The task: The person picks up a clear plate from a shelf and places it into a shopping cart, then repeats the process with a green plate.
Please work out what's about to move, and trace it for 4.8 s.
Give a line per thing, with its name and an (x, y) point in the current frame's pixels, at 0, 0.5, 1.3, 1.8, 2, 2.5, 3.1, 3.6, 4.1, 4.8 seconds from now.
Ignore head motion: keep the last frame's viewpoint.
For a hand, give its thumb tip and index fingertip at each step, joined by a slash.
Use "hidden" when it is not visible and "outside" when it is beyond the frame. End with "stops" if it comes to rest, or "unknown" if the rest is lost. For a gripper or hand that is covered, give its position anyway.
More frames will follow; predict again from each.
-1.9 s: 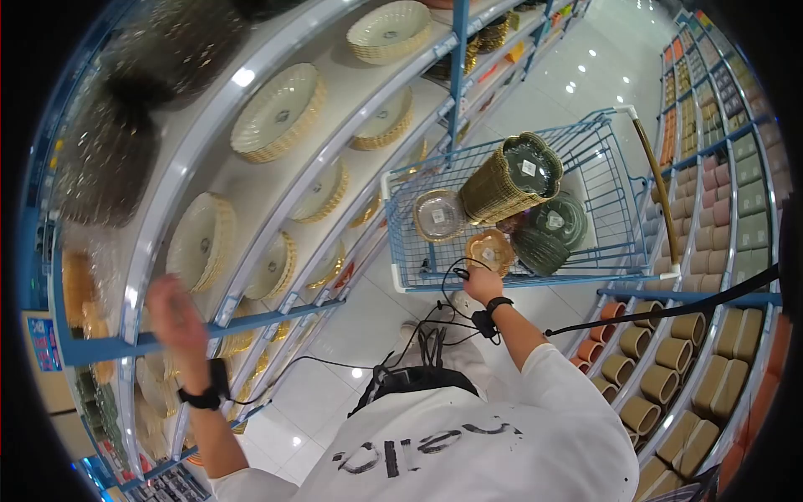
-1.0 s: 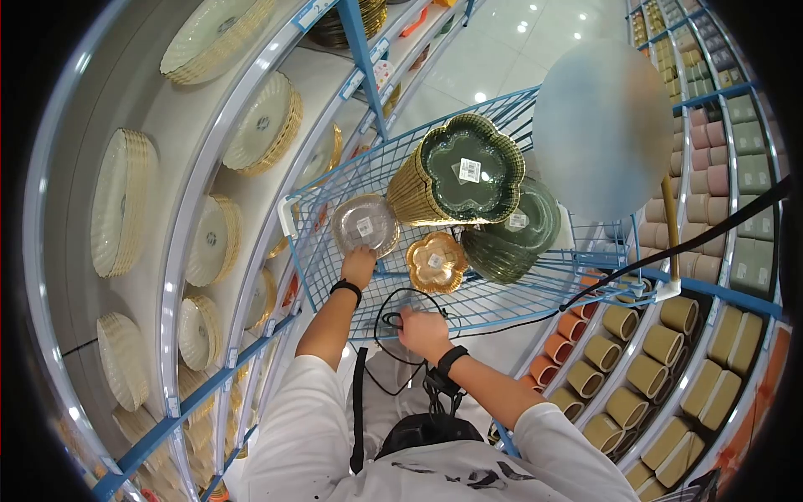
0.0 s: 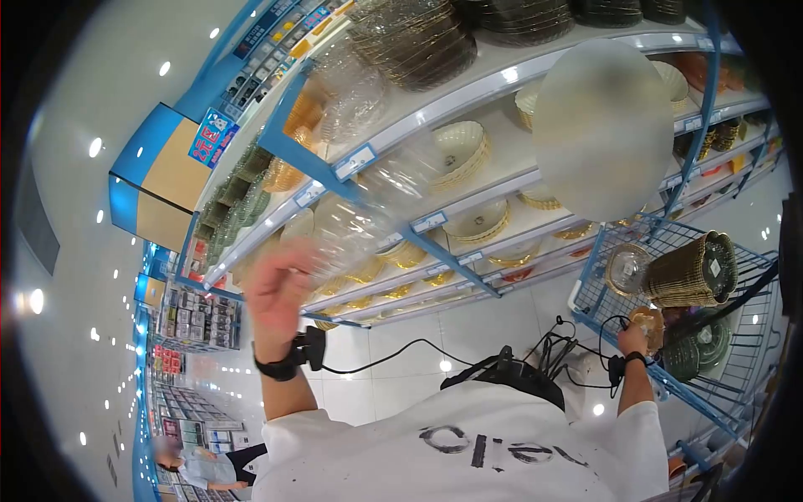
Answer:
clear plate: (370, 213) (324, 89) (354, 103) (363, 112) (363, 112) hidden hidden hidden hidden hidden
left hand: (305, 272)/(307, 264) (304, 119)/(306, 113) (336, 126)/(337, 121) (336, 127)/(335, 121) (343, 129)/(337, 117) (624, 294)/(624, 285) (614, 289)/(616, 289) (612, 290)/(615, 287) (614, 298)/(616, 295) (614, 291)/(611, 286)
right hand: (624, 331)/(626, 330) (625, 330)/(628, 331) (621, 333)/(626, 335) (620, 331)/(626, 338) (621, 337)/(626, 337) (618, 339)/(621, 340) (618, 337)/(622, 339) (617, 342)/(620, 341) (608, 346)/(612, 345) (606, 343)/(608, 344)

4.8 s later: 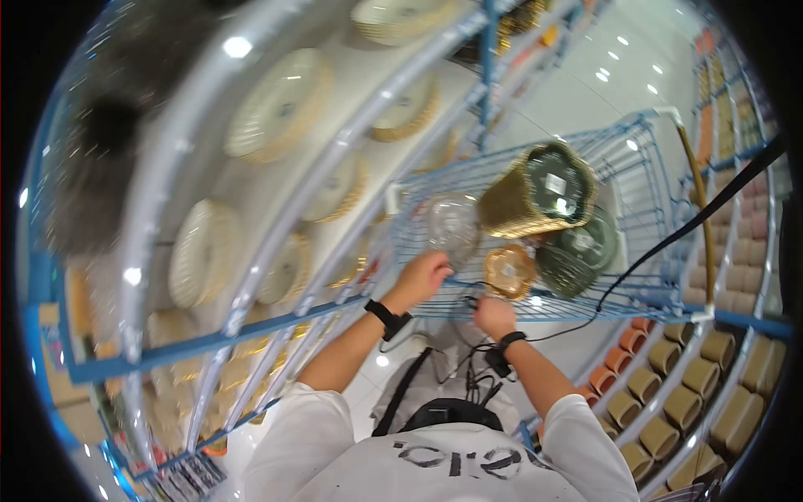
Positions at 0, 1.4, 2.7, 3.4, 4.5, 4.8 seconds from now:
clear plate: (452, 232) (83, 262) (99, 270) (99, 270) (99, 270) hidden
clear plate: hidden (430, 246) (430, 246) (441, 234) (47, 354) (64, 280)
left hand: (449, 272)/(443, 268) (77, 318)/(76, 315) (241, 346)/(234, 337) (426, 259)/(430, 252) (97, 455)/(93, 450) (65, 351)/(62, 346)
right hand: (479, 309)/(482, 307) (435, 326)/(444, 319) (429, 329)/(435, 326) stops

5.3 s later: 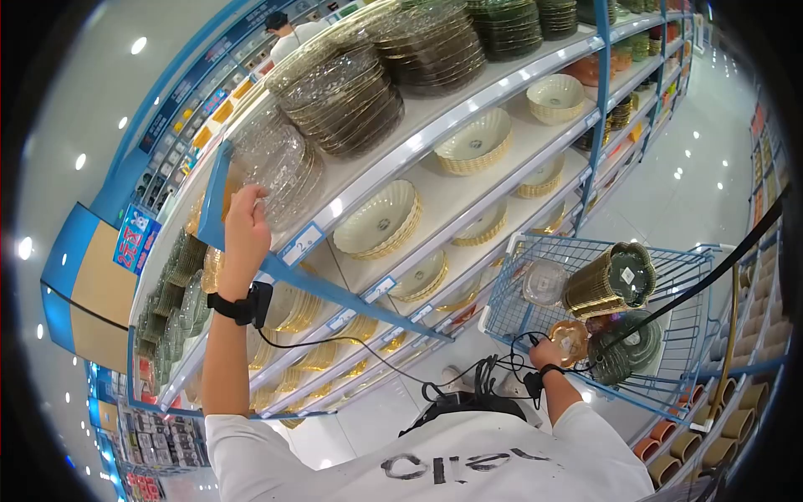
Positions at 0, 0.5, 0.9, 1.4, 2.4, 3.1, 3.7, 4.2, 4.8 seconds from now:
clear plate: (543, 282) (543, 282) (543, 282) (546, 280) (551, 273) (349, 296) (239, 150) (270, 175) (271, 171)
left hand: (259, 204)/(263, 194) (255, 212)/(259, 197) (480, 281)/(484, 268) (533, 306)/(536, 299) (544, 297)/(542, 292) (282, 357)/(272, 348) (241, 194)/(237, 193) (252, 200)/(253, 194) (326, 234)/(313, 216)

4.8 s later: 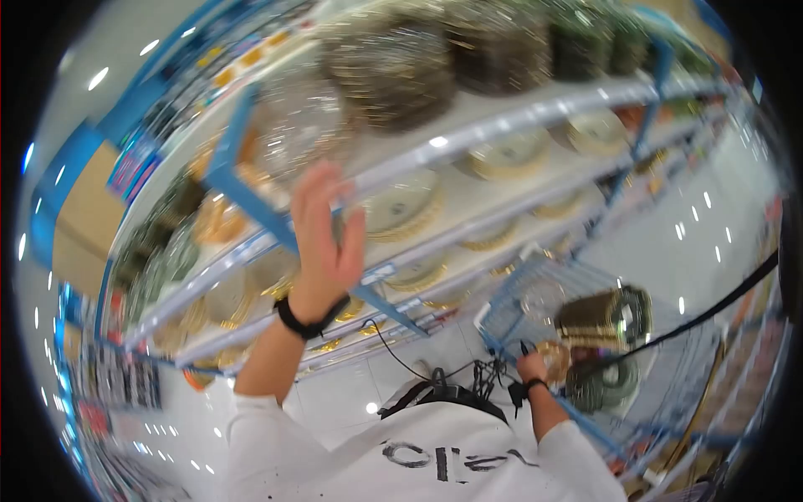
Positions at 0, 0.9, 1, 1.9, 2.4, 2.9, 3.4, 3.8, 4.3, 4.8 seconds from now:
clear plate: (542, 301) (544, 297) (545, 296) (482, 282) (271, 69) (291, 121) (291, 123) (303, 114) stops
left hand: (359, 210)/(351, 186) (529, 316)/(531, 313) (531, 313)/(533, 312) (434, 328)/(433, 320) (251, 130)/(245, 123) (264, 156)/(267, 149) (291, 139)/(284, 142) (337, 161)/(334, 134) (529, 307)/(532, 297) (529, 312)/(534, 307)

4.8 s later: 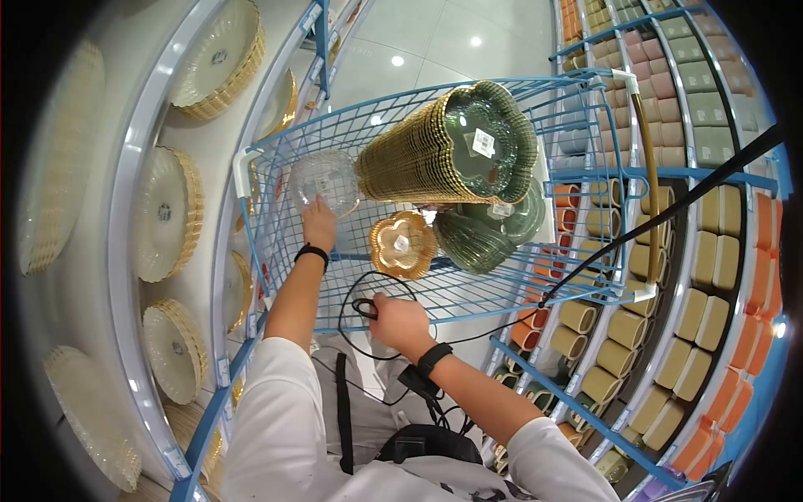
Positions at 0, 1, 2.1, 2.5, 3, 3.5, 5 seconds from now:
clear plate: hidden hidden (326, 204) (326, 204) (326, 204) (326, 204) (240, 332)
left hand: (324, 218)/(324, 204) (332, 228)/(326, 226) unknown

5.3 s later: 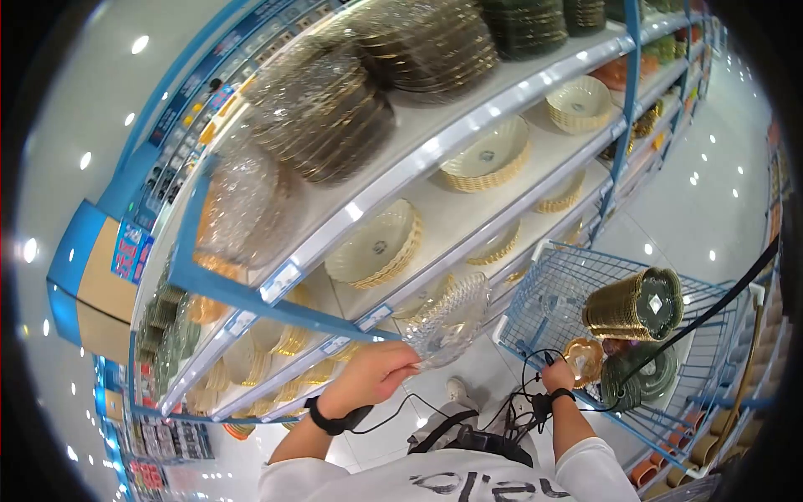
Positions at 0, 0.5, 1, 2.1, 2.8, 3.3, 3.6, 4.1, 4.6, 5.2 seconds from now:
clear plate: (448, 321) (180, 210) (230, 190) (243, 201) (243, 201) (243, 201) (243, 201) (243, 201) (243, 201) hidden
clear plate: (552, 305) (552, 305) (552, 305) hidden (568, 294) (568, 299) (539, 306) (389, 416) (118, 207) (231, 186)
left hand: (412, 373)/(414, 365) (180, 321)/(179, 312) (188, 233)/(188, 229) (280, 287)/(283, 257) (566, 322)/(566, 318) (560, 315)/(562, 313) (530, 330)/(526, 327) (350, 454)/(346, 451) (115, 289)/(119, 285) (192, 229)/(193, 226)
right hand: (548, 367)/(552, 367) (548, 367)/(553, 366) (549, 366)/(554, 367) (548, 366)/(553, 366) (548, 365)/(553, 367) (549, 367)/(551, 367) (550, 367)/(551, 367) (544, 372)/(549, 372) (527, 398)/(534, 397) (502, 412)/(510, 411)

